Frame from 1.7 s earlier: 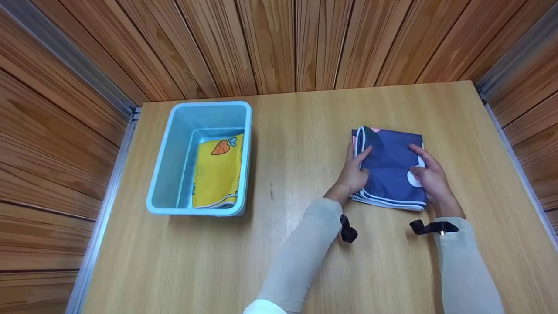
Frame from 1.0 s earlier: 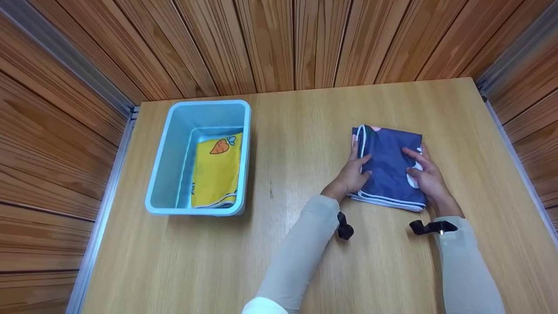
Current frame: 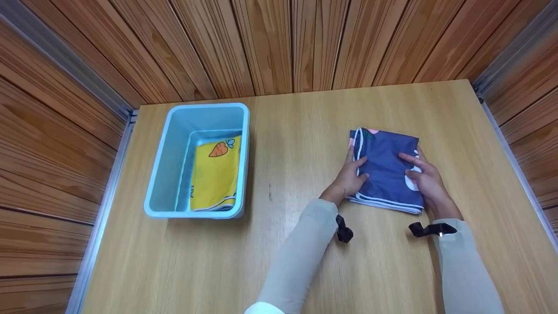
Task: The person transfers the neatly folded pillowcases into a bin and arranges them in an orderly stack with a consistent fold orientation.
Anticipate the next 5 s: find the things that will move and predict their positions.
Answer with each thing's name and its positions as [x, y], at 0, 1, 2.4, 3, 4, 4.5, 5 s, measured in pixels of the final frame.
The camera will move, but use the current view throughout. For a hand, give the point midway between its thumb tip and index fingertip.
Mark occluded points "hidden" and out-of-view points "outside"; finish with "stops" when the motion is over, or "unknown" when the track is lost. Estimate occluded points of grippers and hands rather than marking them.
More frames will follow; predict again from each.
folded navy blue pillowcase: [385, 170] [386, 169] [386, 168] [385, 167] [385, 163] [384, 161] [385, 158]

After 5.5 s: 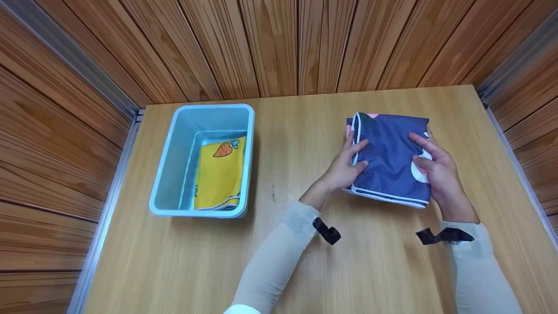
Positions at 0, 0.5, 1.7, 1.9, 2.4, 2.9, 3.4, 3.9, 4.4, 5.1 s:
folded navy blue pillowcase: [389, 159] [393, 156] [392, 155] [391, 155] [383, 154] [371, 154] [362, 154] [358, 152] [353, 153] [341, 156]
left hand: [372, 150] [374, 147] [373, 146] [371, 146] [363, 144] [351, 144] [341, 143] [336, 143] [332, 143] [319, 146]
right hand: [417, 144] [421, 139] [421, 138] [420, 137] [412, 136] [400, 137] [392, 138] [387, 138] [382, 138] [370, 140]

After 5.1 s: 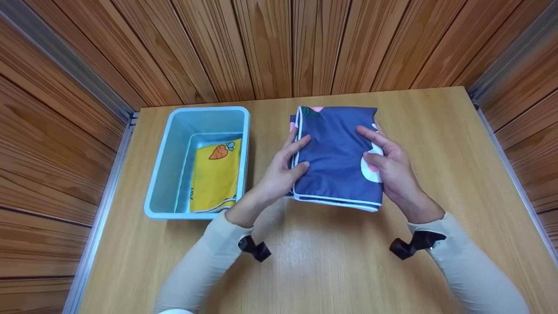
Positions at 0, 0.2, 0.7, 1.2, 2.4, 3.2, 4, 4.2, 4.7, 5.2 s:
folded navy blue pillowcase: [336, 157] [332, 158] [323, 156] [316, 153] [293, 153] [273, 157] [259, 159] [255, 160] [245, 159] [234, 161]
left hand: [314, 148] [311, 148] [302, 147] [294, 145] [271, 147] [249, 153] [233, 155] [230, 155] [219, 156] [209, 157]
right hand: [364, 141] [361, 142] [352, 140] unknown

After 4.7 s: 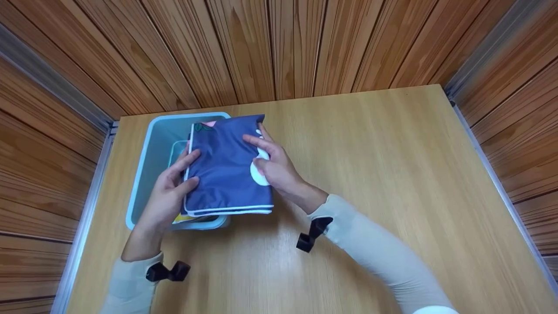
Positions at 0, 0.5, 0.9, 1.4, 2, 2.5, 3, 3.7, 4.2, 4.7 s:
folded navy blue pillowcase: [228, 166] [217, 168] [209, 170] [200, 172] [190, 170] [184, 169] [177, 169] [176, 171] [193, 180] [193, 180]
left hand: [202, 164] [190, 165] [184, 167] [176, 170] [167, 167] [159, 164] [153, 163] [151, 163] [147, 160] [151, 154]
right hand: [253, 148] [242, 150] [235, 151] [227, 153] [219, 153] [214, 151] [207, 151] [207, 153] [211, 148] [214, 143]

